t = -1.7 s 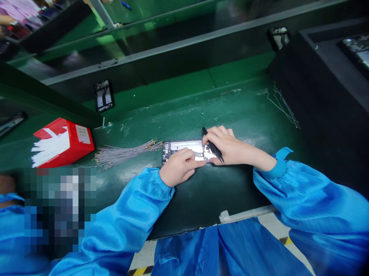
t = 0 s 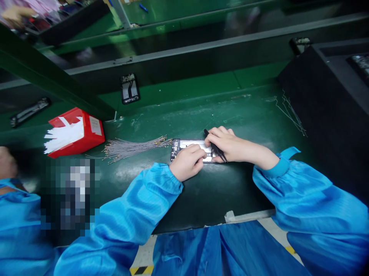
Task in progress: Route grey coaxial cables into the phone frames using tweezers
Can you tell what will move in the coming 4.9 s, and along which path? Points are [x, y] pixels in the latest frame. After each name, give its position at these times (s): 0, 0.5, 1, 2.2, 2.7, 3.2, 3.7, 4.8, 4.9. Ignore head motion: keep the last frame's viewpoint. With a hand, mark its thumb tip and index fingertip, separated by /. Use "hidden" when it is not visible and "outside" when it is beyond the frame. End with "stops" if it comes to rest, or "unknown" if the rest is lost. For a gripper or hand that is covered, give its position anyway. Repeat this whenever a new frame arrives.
black tweezers: [216, 148] [216, 148] [215, 149] [214, 145] [222, 124] [223, 127] [201, 163] [210, 148] [210, 148]
black and silver phone frame: [195, 151] [197, 151] [191, 152] [200, 146] [261, 47] stops
black and silver phone frame: [130, 88] [130, 88] [130, 88] [130, 88] [149, 83] [195, 103] [214, 146] [216, 150] [216, 150]
left hand: [201, 158]/[206, 160] [201, 157]/[205, 160] [200, 157]/[205, 160] [197, 155]/[202, 156] [174, 100]/[165, 94] [197, 134]/[197, 123] [162, 146]/[164, 145] [184, 154]/[187, 155] [185, 155]/[188, 156]
right hand: [209, 159]/[209, 147] [207, 160]/[208, 148] [209, 156]/[207, 148] [210, 155]/[209, 141] [215, 128]/[216, 121] [214, 131]/[214, 122] [194, 165]/[196, 161] [196, 152]/[195, 155] [196, 153]/[196, 157]

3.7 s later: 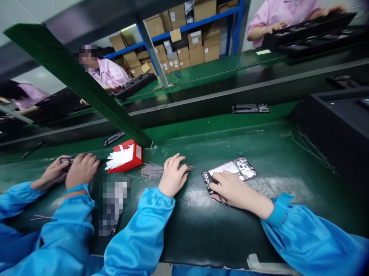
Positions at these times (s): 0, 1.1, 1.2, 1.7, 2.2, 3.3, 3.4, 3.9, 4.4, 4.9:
black tweezers: [219, 192] [227, 177] [227, 177] [224, 177] [224, 175] [276, 165] [278, 170] [265, 187] [269, 184] [261, 184]
black and silver phone frame: [229, 174] [231, 178] [231, 178] [234, 179] [234, 179] [235, 180] [235, 180] [212, 183] stops
thin grey coaxial cable: hidden [206, 180] [206, 180] [208, 181] [208, 180] hidden hidden [229, 191] [232, 192] [232, 192]
left hand: [184, 171]/[186, 171] [203, 180]/[206, 182] [204, 181]/[206, 183] [206, 182]/[205, 184] [206, 181]/[205, 184] [203, 185]/[205, 186] [208, 190]/[207, 193] [222, 197]/[222, 200] stops
right hand: [212, 193]/[214, 189] [214, 179]/[213, 182] [214, 181]/[214, 184] [215, 180]/[213, 183] [215, 178]/[212, 180] [261, 165]/[265, 174] [266, 169]/[272, 178] [251, 188]/[248, 185] [249, 186]/[248, 187] [246, 188]/[245, 188]

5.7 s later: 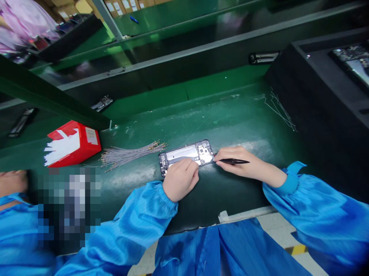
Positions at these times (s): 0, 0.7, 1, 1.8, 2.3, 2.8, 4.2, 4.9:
black tweezers: [232, 161] [216, 158] [215, 160] [215, 156] [207, 156] [211, 156] [204, 154] [203, 155]
left hand: [195, 169]/[195, 172] [190, 162]/[192, 164] [190, 165]/[200, 160] [191, 174]/[206, 170] [192, 175]/[206, 170] [187, 168]/[200, 170] [188, 169]/[195, 173] [186, 166]/[192, 168]
right hand: [219, 164]/[215, 166] [211, 163]/[203, 156] [210, 164]/[201, 155] [209, 162]/[201, 153] [205, 163]/[199, 152] [209, 163]/[200, 152] [200, 165]/[197, 150] [197, 165]/[195, 153]

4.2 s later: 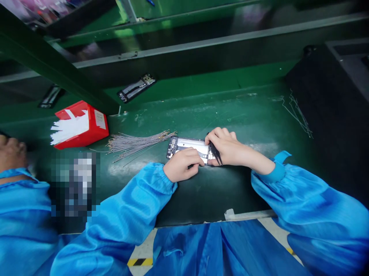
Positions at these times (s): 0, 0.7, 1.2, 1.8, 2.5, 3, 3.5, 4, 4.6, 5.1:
black tweezers: [214, 150] [213, 151] [213, 152] [210, 154] [215, 154] [231, 122] [227, 124] [208, 152] [210, 149] [209, 146]
black and silver phone frame: [193, 151] [192, 152] [192, 152] [191, 152] [195, 154] [250, 64] stops
black and silver phone frame: [137, 88] [137, 88] [137, 88] [137, 88] [137, 88] [137, 88] [167, 73] [227, 156] [221, 161] [210, 151]
left hand: [198, 163]/[204, 168] [195, 160]/[201, 163] [196, 159]/[200, 163] [196, 159]/[200, 165] [196, 160]/[200, 163] [167, 114]/[167, 106] [165, 94]/[154, 82] [181, 147]/[176, 134] [185, 147]/[186, 149] [189, 152]/[187, 154]
right hand: [209, 161]/[207, 146] [206, 160]/[205, 149] [205, 159]/[205, 149] [205, 159]/[204, 149] [202, 163]/[204, 148] [230, 119]/[230, 112] [223, 124]/[223, 117] [199, 158]/[197, 144] [203, 148]/[195, 144] [198, 151]/[196, 149]

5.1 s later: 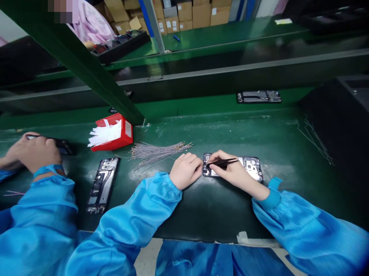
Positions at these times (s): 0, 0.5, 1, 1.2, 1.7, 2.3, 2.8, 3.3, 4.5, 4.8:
black tweezers: [223, 162] [224, 161] [220, 158] [219, 160] [218, 169] [219, 162] [217, 169] [259, 154] [260, 182] [259, 183]
black and silver phone frame: [232, 167] [231, 165] [229, 164] [229, 164] [230, 165] [243, 179] [233, 171] [235, 172] [231, 169] [229, 168]
thin grey coaxial cable: [204, 165] [204, 165] [204, 165] [204, 166] [204, 168] [203, 165] [204, 167] [212, 174] [231, 184] [230, 183]
left hand: [202, 166]/[200, 168] [202, 166]/[200, 168] [202, 166]/[200, 169] [202, 166]/[200, 169] [202, 167]/[200, 169] [200, 167]/[200, 168] [202, 168]/[201, 169] [198, 168]/[208, 168] [225, 182]/[221, 184] [225, 182]/[221, 184]
right hand: [212, 166]/[210, 164] [212, 164]/[210, 163] [210, 164]/[210, 161] [209, 165]/[209, 164] [209, 169]/[208, 171] [210, 165]/[208, 165] [209, 169]/[208, 171] [246, 154]/[245, 157] [245, 185]/[241, 182] [244, 187]/[240, 184]

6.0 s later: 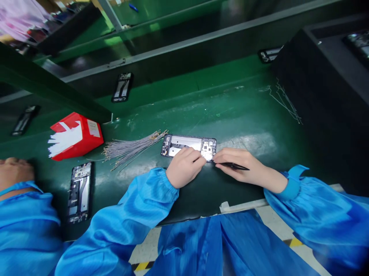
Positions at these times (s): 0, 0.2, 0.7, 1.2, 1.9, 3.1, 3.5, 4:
black tweezers: [232, 166] [229, 164] [219, 149] [220, 149] [216, 147] [213, 146] [212, 147] [209, 146]
left hand: [204, 162]/[201, 163] [204, 161]/[201, 163] [208, 157]/[207, 159] [207, 164]/[213, 164] [198, 162]/[207, 162] [196, 160]/[205, 162] stops
right hand: [219, 167]/[214, 167] [217, 167]/[213, 167] [216, 157]/[206, 146] [217, 157]/[207, 147] [218, 156]/[206, 147] [211, 157]/[205, 147] [210, 157]/[205, 146] [207, 157]/[203, 146]

